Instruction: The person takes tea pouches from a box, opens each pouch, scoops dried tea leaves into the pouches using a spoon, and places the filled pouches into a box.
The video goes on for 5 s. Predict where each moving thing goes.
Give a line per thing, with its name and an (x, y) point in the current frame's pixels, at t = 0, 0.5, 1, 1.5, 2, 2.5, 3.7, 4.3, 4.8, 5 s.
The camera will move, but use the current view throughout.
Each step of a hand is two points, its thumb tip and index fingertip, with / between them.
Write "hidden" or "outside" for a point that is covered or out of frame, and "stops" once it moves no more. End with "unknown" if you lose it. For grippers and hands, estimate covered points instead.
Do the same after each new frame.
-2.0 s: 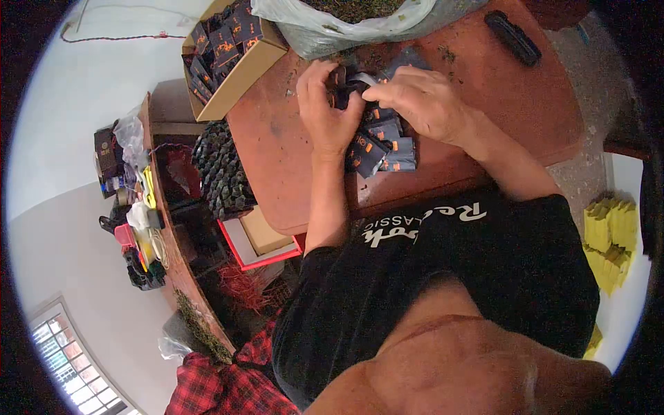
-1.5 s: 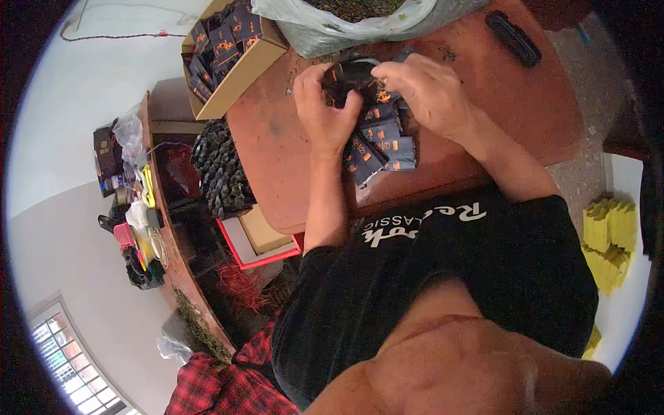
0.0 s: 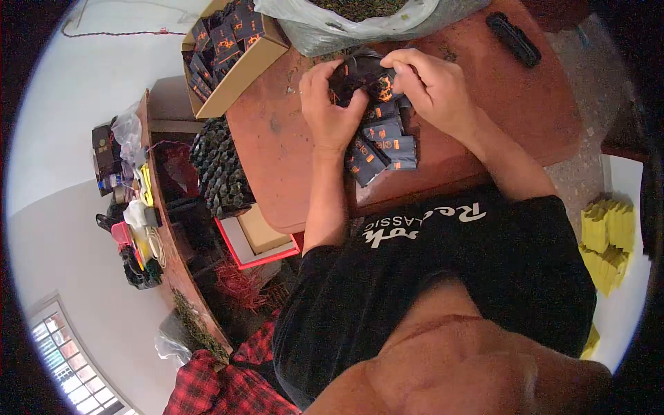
metal spoon: (368, 60) (371, 58) (371, 57) (368, 58) (379, 36) (368, 54) (382, 76) (380, 68) (374, 65) (372, 61)
dark tea pouch with orange print: (347, 81) (337, 82) (340, 81) (341, 78) (330, 73) (340, 78) (356, 84) (354, 85) (343, 84) (340, 84)
left hand: (356, 89)/(340, 66) (348, 86)/(329, 66) (350, 88)/(333, 66) (349, 84)/(332, 65) (339, 82)/(319, 65) (350, 88)/(328, 61) (364, 100)/(336, 74) (357, 99)/(332, 74) (351, 93)/(327, 72) (352, 91)/(330, 71)
right hand: (396, 68)/(388, 61) (407, 59)/(396, 54) (404, 61)/(398, 52) (399, 64)/(393, 54) (432, 35)/(413, 29) (397, 57)/(388, 51) (397, 62)/(385, 59) (413, 55)/(399, 52) stops

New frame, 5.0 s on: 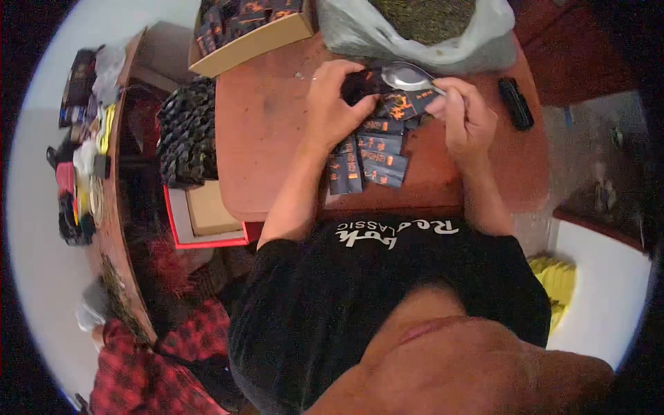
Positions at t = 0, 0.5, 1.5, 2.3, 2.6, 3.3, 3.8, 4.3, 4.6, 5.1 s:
metal spoon: (410, 77) (425, 71) (452, 29) outside outside (418, 14) (424, 8) (423, 12) (405, 29) (398, 35)
dark tea pouch with orange print: (362, 85) (361, 81) (347, 71) (347, 51) (340, 51) (342, 53) (343, 53) (348, 55) stops
left hand: (369, 97)/(359, 70) (370, 92)/(355, 68) (354, 83)/(337, 60) (359, 65)/(338, 46) (354, 62)/(332, 43) (354, 65)/(332, 45) (354, 64)/(332, 46) (356, 68)/(336, 47) (356, 70)/(337, 47) (359, 73)/(341, 48)
right hand: (451, 89)/(437, 78) (461, 92)/(451, 79) (481, 48)/(470, 33) outside (432, 1)/outside (437, 1)/(426, 3) (448, 0)/(435, 0) outside (436, 7)/(419, 12) (425, 9)/(414, 18)

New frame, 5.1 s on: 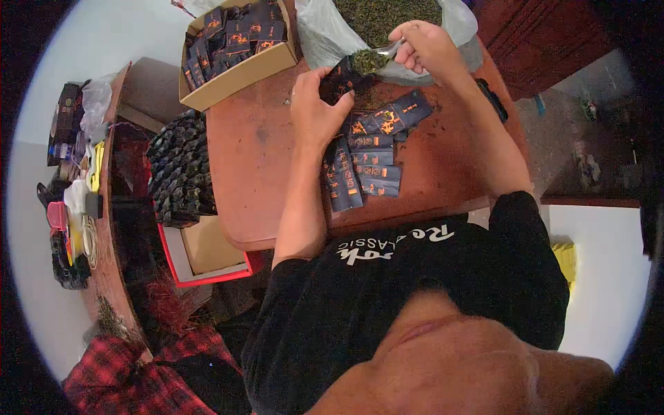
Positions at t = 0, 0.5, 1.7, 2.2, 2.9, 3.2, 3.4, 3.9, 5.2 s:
metal spoon: (380, 56) (360, 58) (395, 48) (399, 39) (380, 48) (371, 55) (366, 57) (390, 33) (397, 36)
right hand: (402, 29)/(392, 38) (372, 61)/(366, 53) (410, 33)/(400, 34) (424, 28)/(413, 28) (409, 29)/(396, 32) (393, 32)/(386, 37) (373, 57)/(371, 53) (424, 27)/(411, 22) (429, 23)/(415, 24)

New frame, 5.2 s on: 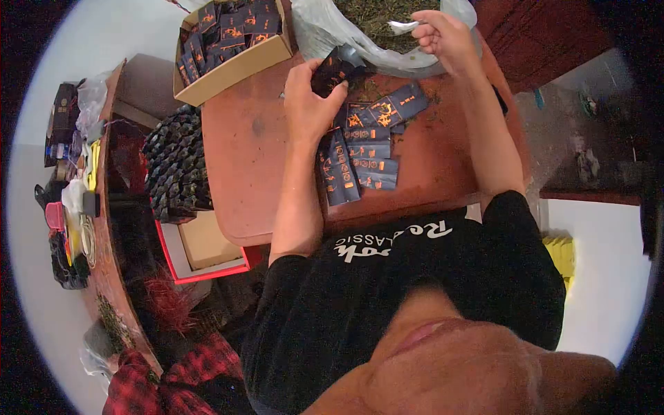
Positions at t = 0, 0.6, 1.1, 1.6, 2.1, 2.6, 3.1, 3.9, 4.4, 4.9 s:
metal spoon: (394, 27) (363, 47) (382, 28) (426, 43) (439, 43) (431, 52) (426, 53) (426, 52) (423, 56) (432, 59)
dark tea pouch with orange print: (334, 71) (336, 70) (331, 69) (319, 64) (196, 141) (183, 227) (187, 214) (188, 215) hidden hidden
left hand: (340, 84)/(320, 65) (340, 86)/(319, 64) (338, 83)/(318, 64) (331, 79)/(301, 61) (220, 145)/(181, 145) (188, 222)/(177, 229) (198, 211)/(178, 221) (198, 213)/(176, 220) (192, 227)/(175, 230) (322, 182)/(349, 166)
right hand: (427, 14)/(413, 15) (377, 37)/(368, 37) (422, 23)/(407, 16) (461, 45)/(453, 40) (476, 49)/(466, 43) (467, 52)/(456, 45) (461, 53)/(450, 47) stops

